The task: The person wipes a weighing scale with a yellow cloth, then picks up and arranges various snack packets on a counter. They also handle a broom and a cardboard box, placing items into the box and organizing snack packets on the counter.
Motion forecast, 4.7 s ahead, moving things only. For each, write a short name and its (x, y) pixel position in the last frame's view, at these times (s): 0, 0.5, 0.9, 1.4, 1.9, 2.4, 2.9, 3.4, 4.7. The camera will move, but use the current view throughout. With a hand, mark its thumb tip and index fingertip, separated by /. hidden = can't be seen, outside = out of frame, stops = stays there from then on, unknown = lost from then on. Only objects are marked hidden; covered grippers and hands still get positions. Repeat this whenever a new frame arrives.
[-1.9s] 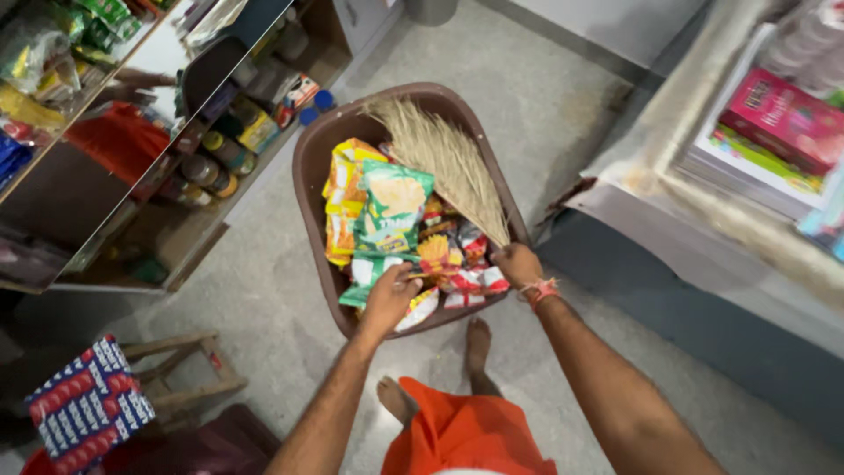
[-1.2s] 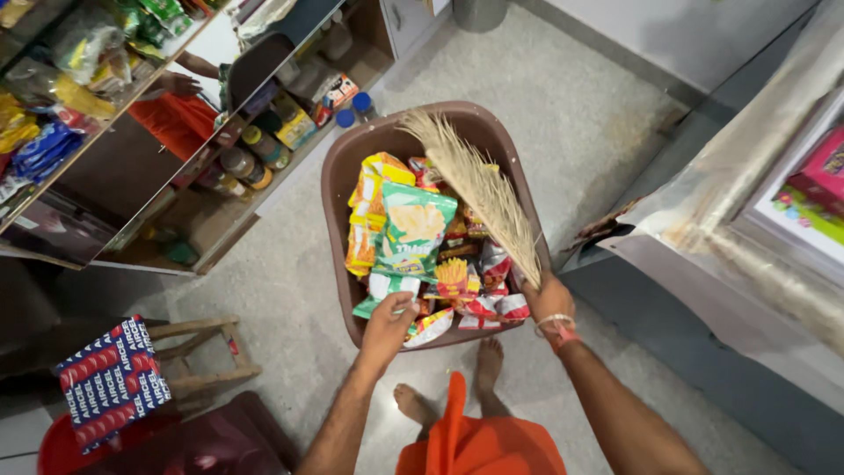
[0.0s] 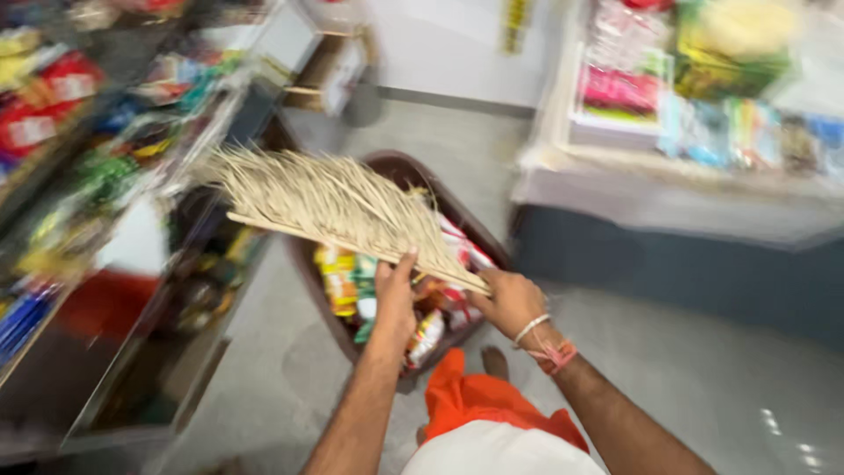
straw hand broom: (336, 211) (764, 316) outside outside hidden outside outside outside outside
left hand: (412, 251)/(407, 241) (703, 438)/(682, 400) outside outside outside outside outside outside outside
right hand: (470, 295)/(480, 288) outside outside outside outside outside outside outside outside

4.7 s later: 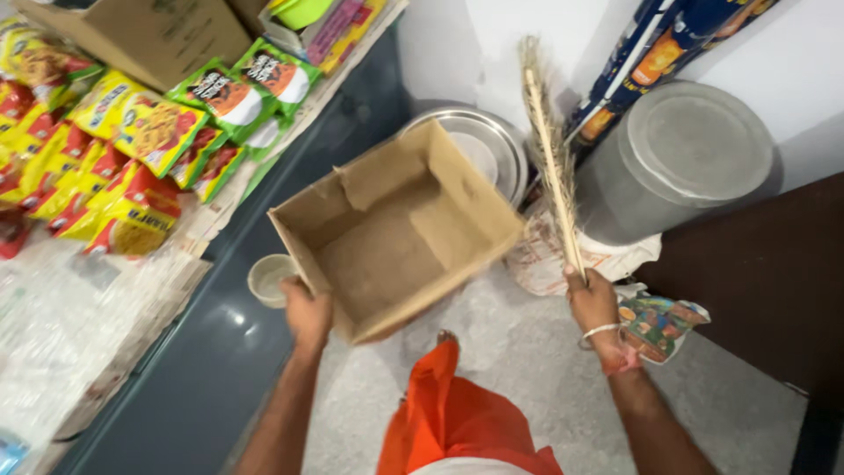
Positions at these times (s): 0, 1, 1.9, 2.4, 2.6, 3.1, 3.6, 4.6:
straw hand broom: (551, 158) (448, 224) (505, 155) (443, 140) (433, 153) (529, 132) (445, 164) (432, 138)
open Fizz cardboard box: (396, 231) (398, 331) (361, 316) (359, 308) (365, 313) (362, 314) (348, 313) (360, 326)
small clear plastic cup: (272, 280) (332, 251) (338, 257) (354, 253) (360, 254) (357, 253) (332, 253) (339, 267)
left hand: (321, 294)/(301, 278) (329, 323)/(330, 283) (318, 316)/(328, 277) (329, 309)/(343, 274) (332, 310)/(345, 273) (330, 306)/(342, 274) (312, 312)/(323, 276) (319, 332)/(329, 290)
right hand: (568, 268)/(571, 291) (526, 246)/(514, 244) (558, 190)/(566, 188) (531, 141)/(534, 133) (514, 157)/(509, 148) (543, 148)/(545, 137) (553, 124)/(556, 135) (502, 120)/(503, 115)

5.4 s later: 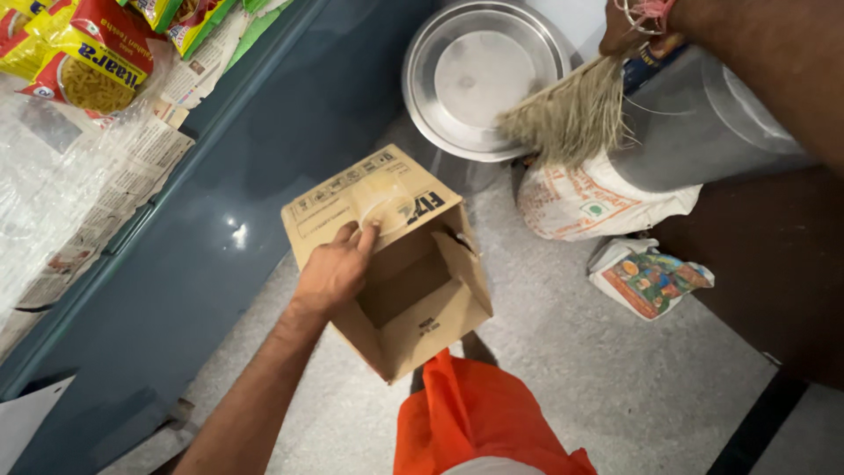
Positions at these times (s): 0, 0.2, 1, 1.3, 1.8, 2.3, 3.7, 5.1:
straw hand broom: (570, 112) (518, 127) (548, 81) (559, 63) (655, 200) (672, 227) (603, 187) outside
open Fizz cardboard box: (389, 261) (381, 259) (374, 259) (375, 269) (412, 202) (473, 95) (463, 51) (419, 104)
small clear plastic cup: (382, 203) (372, 206) (369, 207) (357, 202) (262, 157) (356, 191) (375, 142) hidden
left hand: (355, 262)/(370, 222) (345, 272)/(361, 227) (340, 270)/(358, 225) (336, 266)/(348, 221) (309, 229)/(290, 191) (409, 187)/(383, 186) (444, 138)/(402, 138) (469, 270)/(463, 248)
right hand: (643, 73)/(643, 70) (623, 76)/(623, 71) unknown

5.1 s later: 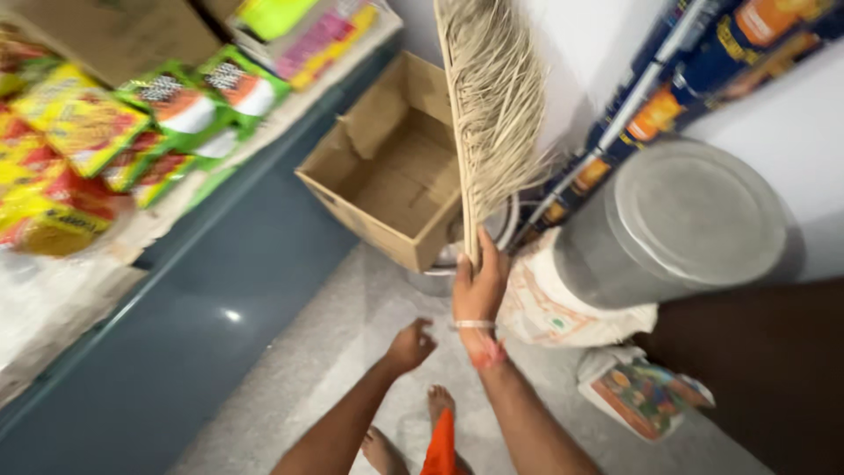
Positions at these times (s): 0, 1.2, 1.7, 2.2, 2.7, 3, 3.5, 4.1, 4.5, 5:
left hand: (432, 341)/(428, 320) outside outside outside outside outside outside unknown
right hand: (463, 260)/(481, 235) outside outside outside outside outside outside outside outside unknown

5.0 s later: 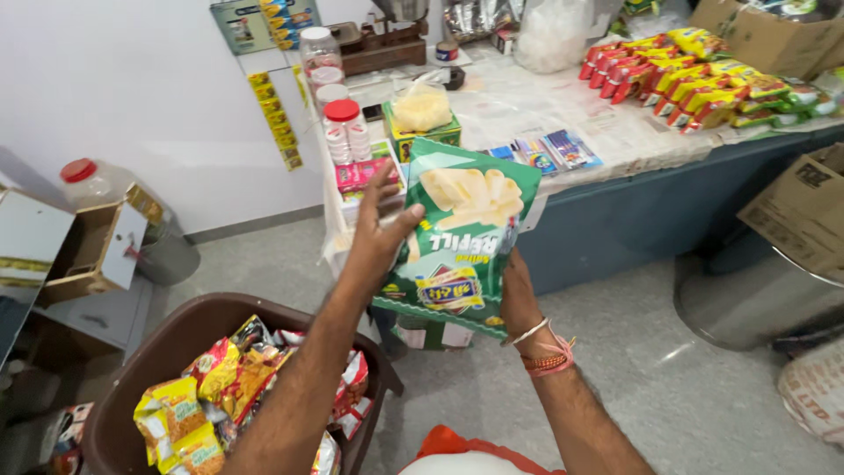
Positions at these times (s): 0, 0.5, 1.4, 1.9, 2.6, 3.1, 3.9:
strip of green snack packets: (459, 240) (462, 272) (446, 208) (509, 289) (481, 300) (513, 305) (595, 274)
left hand: (417, 212)/(393, 168) (439, 231)/(449, 213) (410, 201)/(439, 191) (486, 277)/(495, 261) (446, 262)/(478, 267) (461, 258)/(484, 271) (561, 245)/(574, 261)
right hand: (493, 249)/(481, 227) (490, 260)/(491, 233) (554, 294)/(558, 302) (571, 251)/(512, 231) (545, 250)/(523, 250) (545, 280)/(536, 256) (638, 257)/(659, 230)

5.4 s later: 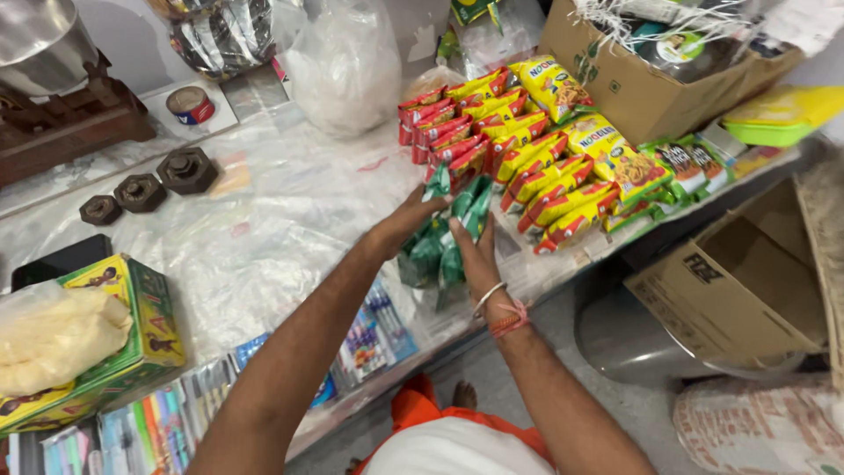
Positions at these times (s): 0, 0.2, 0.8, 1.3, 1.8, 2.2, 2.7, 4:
strip of green snack packets: (446, 231) (446, 221) (371, 183) (371, 183) (352, 179) (347, 184) (354, 172) (347, 169)
white translucent plastic bag: (343, 69) (343, 69) (343, 69) (343, 69) (343, 69) (343, 69) (343, 69) (264, 83)
left hand: (451, 196)/(441, 176) (433, 184)/(423, 180) (365, 147)/(369, 145) (367, 156)/(354, 142) (359, 209)/(343, 138) (354, 216)/(328, 142) (375, 193)/(345, 120) (190, 25)/(173, 0)
right hand: (461, 222)/(482, 199) (483, 210)/(491, 200) (409, 158)/(406, 153) (403, 170)/(398, 181) (381, 163)/(368, 182) (377, 170)/(389, 151) (364, 68)/(371, 31) (291, 2)/(288, 5)

